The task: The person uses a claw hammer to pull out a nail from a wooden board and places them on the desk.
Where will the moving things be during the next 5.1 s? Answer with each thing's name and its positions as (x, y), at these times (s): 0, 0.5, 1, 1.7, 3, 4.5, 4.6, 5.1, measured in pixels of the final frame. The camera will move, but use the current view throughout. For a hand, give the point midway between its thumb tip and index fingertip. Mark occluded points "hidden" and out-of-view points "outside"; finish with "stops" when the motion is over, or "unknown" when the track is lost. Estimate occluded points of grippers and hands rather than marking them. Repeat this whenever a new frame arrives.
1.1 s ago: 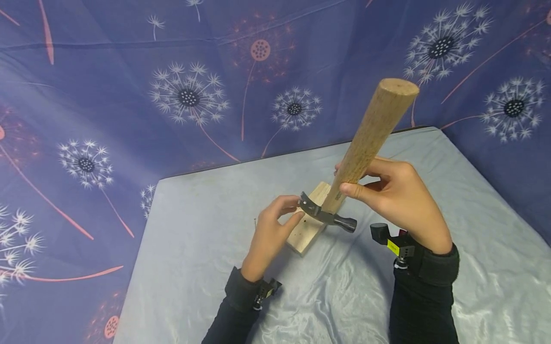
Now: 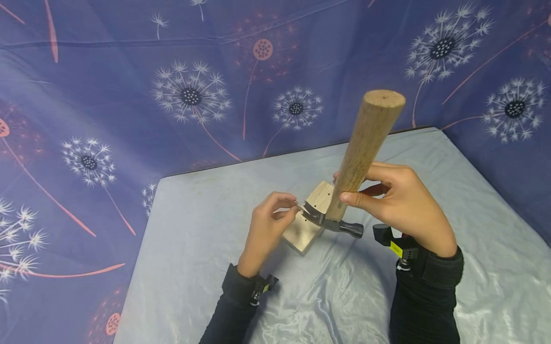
claw hammer with wooden handle: (356, 165) (351, 166) (351, 165) (350, 161) (332, 161) (291, 185) (291, 184) (287, 179)
thin metal nail: (300, 207) hidden hidden (262, 224) stops
left hand: (297, 206) (274, 198) (264, 208) (257, 221) (271, 194) (296, 212) (296, 211) (291, 206)
right hand: (344, 188) (340, 187) (341, 185) (340, 181) (326, 176) (286, 204) (287, 203) (284, 198)

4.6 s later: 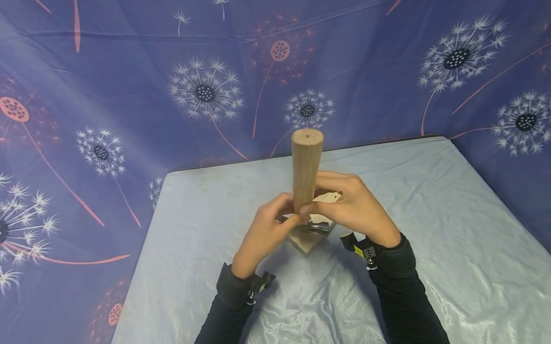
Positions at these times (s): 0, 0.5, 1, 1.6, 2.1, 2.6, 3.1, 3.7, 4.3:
claw hammer with wooden handle: (305, 184) (302, 180) (297, 175) (270, 176) (252, 184) (246, 197) (241, 204) (247, 208) (246, 211)
left hand: (308, 212) (304, 206) (295, 203) (273, 196) (256, 201) (250, 205) (244, 209) (247, 214) (247, 218)
right hand: (302, 204) (300, 198) (293, 192) (310, 173) (314, 171) (318, 171) (317, 171) (338, 164) (346, 156)

